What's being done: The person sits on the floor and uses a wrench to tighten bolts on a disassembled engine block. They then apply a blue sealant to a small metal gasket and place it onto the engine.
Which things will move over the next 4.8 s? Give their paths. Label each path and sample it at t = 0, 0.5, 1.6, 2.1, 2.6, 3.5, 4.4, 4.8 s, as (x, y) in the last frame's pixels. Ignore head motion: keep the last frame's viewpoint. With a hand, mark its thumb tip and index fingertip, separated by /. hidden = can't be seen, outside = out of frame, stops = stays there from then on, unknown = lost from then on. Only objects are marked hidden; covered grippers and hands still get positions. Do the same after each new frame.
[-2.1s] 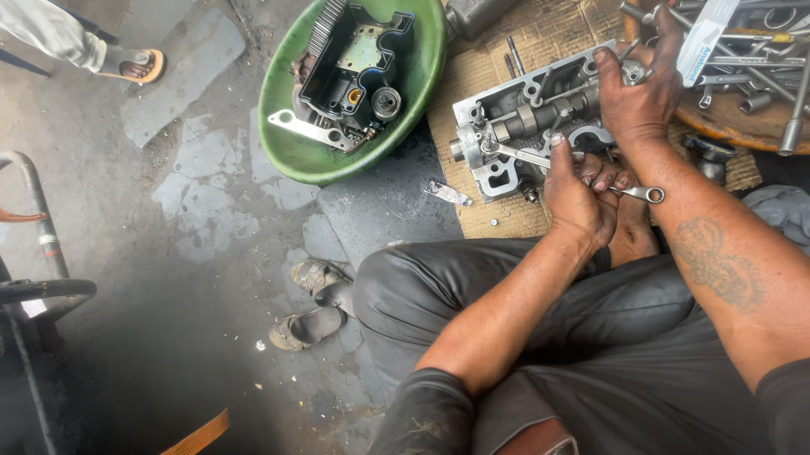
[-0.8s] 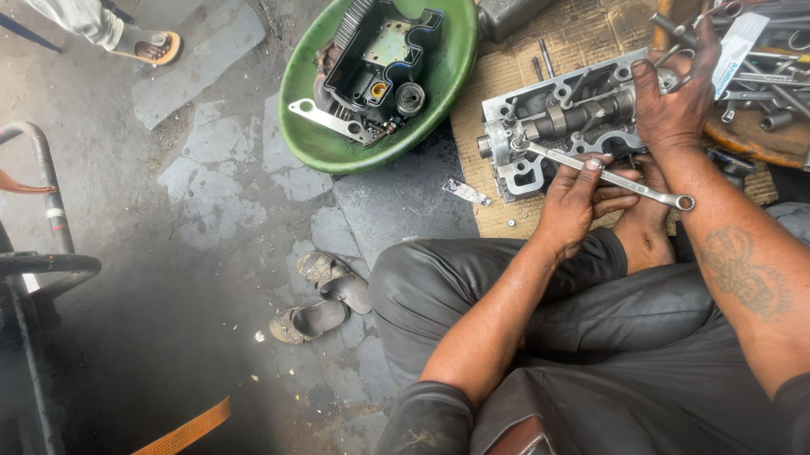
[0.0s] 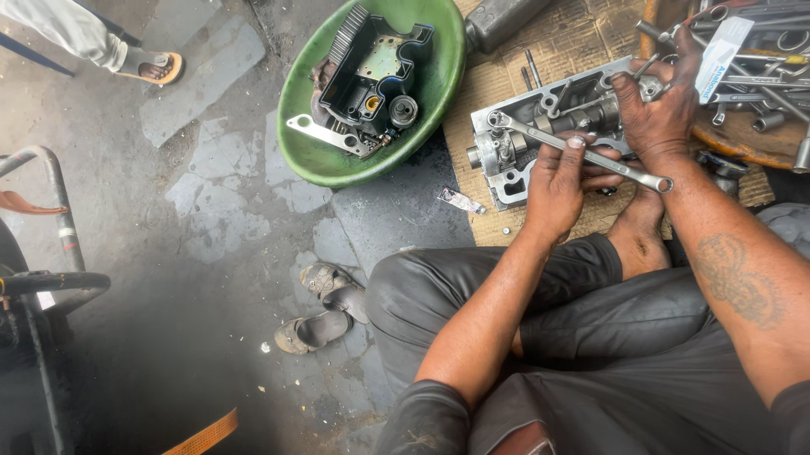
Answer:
silver ring wrench: (582, 153) (582, 149) (587, 145) (588, 144) (591, 139) (328, 124) (363, 108) (365, 106)
aluminium engine cylinder head: (561, 130) (562, 132) (562, 133) (563, 128) (565, 123) (474, 152) (547, 115) (533, 116)
left hand: (574, 140)/(590, 138) (563, 135)/(590, 140) (559, 133)/(601, 145) (592, 110)/(617, 138) (586, 138)/(607, 135) (351, 139)/(356, 133) (368, 109)/(383, 102) (366, 107)/(378, 97)
right hand: (618, 90)/(680, 38) (611, 91)/(678, 40) (621, 91)/(691, 37) (627, 85)/(693, 33) (624, 97)/(716, 29) (496, 135)/(474, 128) (492, 102)/(497, 95) (506, 101)/(511, 90)

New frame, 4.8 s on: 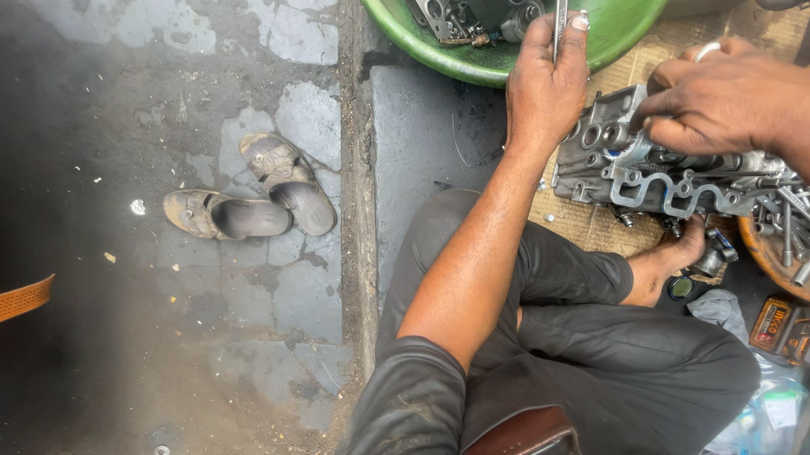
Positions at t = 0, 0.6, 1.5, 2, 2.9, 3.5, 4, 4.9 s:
silver ring wrench: (561, 19) (558, 20) (559, 13) (557, 10) (553, 3) (546, 10) (544, 16) (548, 9)
aluminium engine cylinder head: (658, 158) (660, 143) (667, 139) (674, 136) (664, 136) (660, 138) (668, 131) (654, 135)
left hand: (579, 25)/(577, 21) (577, 15)/(574, 7) (583, 7)/(582, 7) (583, 5)/(582, 1) outside (573, 3)/outside outside outside
right hand: (656, 128)/(648, 117) (605, 187)/(627, 157) (606, 196)/(618, 156) (587, 172)/(610, 123) (608, 199)/(636, 147) (579, 182)/(593, 134) (557, 173)/(611, 114) (688, 91)/(692, 66)

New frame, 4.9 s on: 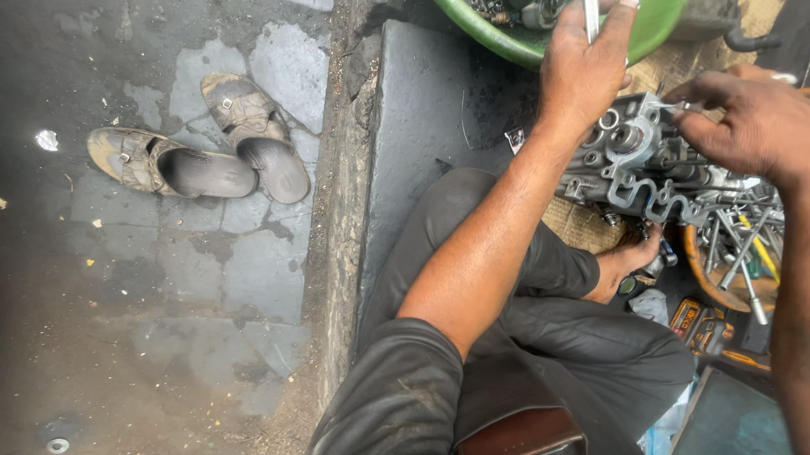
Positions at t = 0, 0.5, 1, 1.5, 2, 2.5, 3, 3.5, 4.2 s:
silver ring wrench: (591, 15) (593, 10) (587, 3) (580, 4) (575, 4) (569, 5) (561, 6) stops
left hand: (626, 4)/(622, 5) (634, 6)/(627, 9) (626, 2)/(623, 10) outside/(616, 8) outside/(613, 7) outside/(606, 8) outside/(598, 10) outside/(597, 6) outside
right hand: (680, 123)/(680, 101) (605, 114)/(608, 104) (599, 119)/(598, 112) (641, 150)/(650, 122) (612, 198)/(636, 153) (581, 225)/(603, 166) (555, 203)/(600, 133) (561, 207)/(602, 141) (620, 204)/(646, 133)

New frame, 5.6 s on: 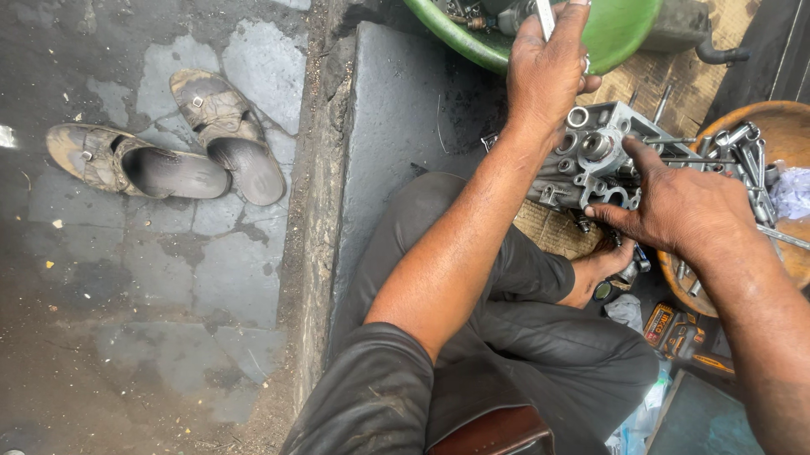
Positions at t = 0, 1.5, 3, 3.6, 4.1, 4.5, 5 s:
silver ring wrench: (544, 15) (686, 52) (567, 272) (605, 295) (593, 279) stops
aluminium engine cylinder head: (614, 162) (597, 183) stops
grey cloth rag: (624, 311) (624, 311) (624, 311) (629, 418) (645, 381) (608, 338) (597, 339)
left hand: (580, 6)/(583, 16) (657, 104)/(653, 75) (540, 269)/(539, 264) (591, 294)/(585, 281) (664, 390)/(656, 358) (627, 320)/(609, 300) (578, 342)/(562, 308)
right hand: (594, 219)/(639, 141) (609, 284)/(644, 243) (568, 307)/(594, 296) (657, 401)/(687, 403) (700, 442)/(727, 401) (680, 441)/(733, 416) (674, 261)/(735, 252)

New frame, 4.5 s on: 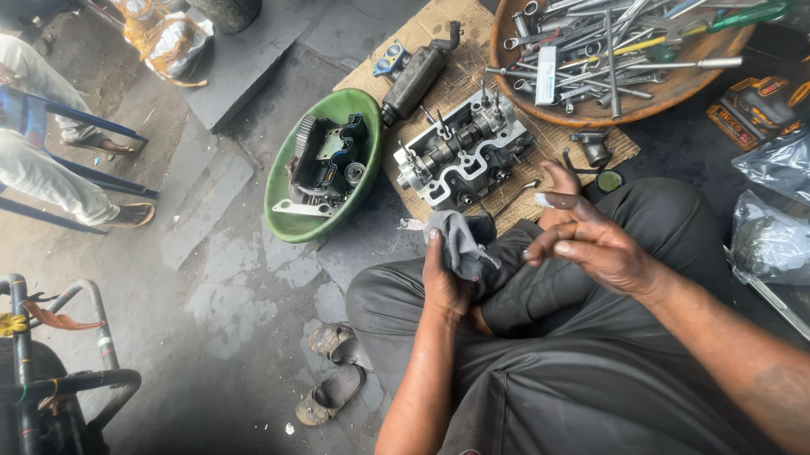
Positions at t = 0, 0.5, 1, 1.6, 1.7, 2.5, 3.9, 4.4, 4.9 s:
grey cloth rag: (461, 245) (532, 233) (524, 235) stops
left hand: (437, 234)/(457, 222) (520, 246)/(507, 234) (418, 230)/(414, 227) (420, 228)/(411, 225) (417, 224)/(408, 222) (410, 171)/(377, 153) (415, 107)/(388, 83) (386, 205)/(386, 211) (415, 230)/(405, 222)
right hand: (564, 246)/(545, 197) (501, 136)/(525, 77) (505, 114)/(512, 72) (555, 79)/(579, 22) (544, 83)/(565, 28) (483, 102)/(488, 68) (497, 127)/(494, 89) (642, 157)/(647, 123) (595, 205)/(607, 162)

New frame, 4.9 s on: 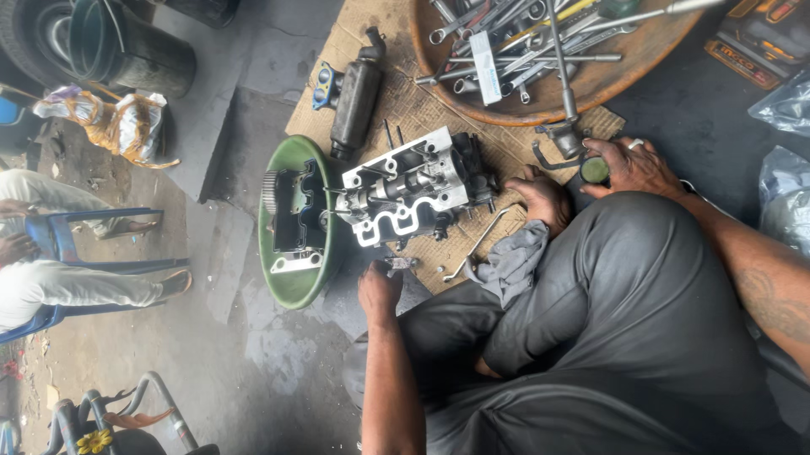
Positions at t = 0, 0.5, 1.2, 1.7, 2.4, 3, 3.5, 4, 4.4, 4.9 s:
small sealant tube: (401, 262) (401, 268) (408, 276) (419, 277) (430, 272) (432, 273) (431, 273) (431, 269) (423, 271) (421, 271)
round blue and green seal cap: (595, 169) (646, 186) (457, 238) (447, 259) (447, 263) (446, 263) (441, 263) stops
left hand: (399, 272)/(387, 266) (401, 276)/(389, 260) (411, 284)/(403, 271) (424, 283)/(411, 279) (430, 282)/(417, 280) (431, 285)/(419, 280) (429, 284)/(418, 282) (431, 281)/(419, 276) (421, 282)/(412, 269) (417, 283)/(411, 274)
right hand: (591, 196)/(592, 142) (688, 182)/(699, 124) (471, 237)/(455, 178) (466, 262)/(436, 221) (464, 268)/(433, 225) (462, 267)/(430, 226) (456, 265)/(430, 225) stops

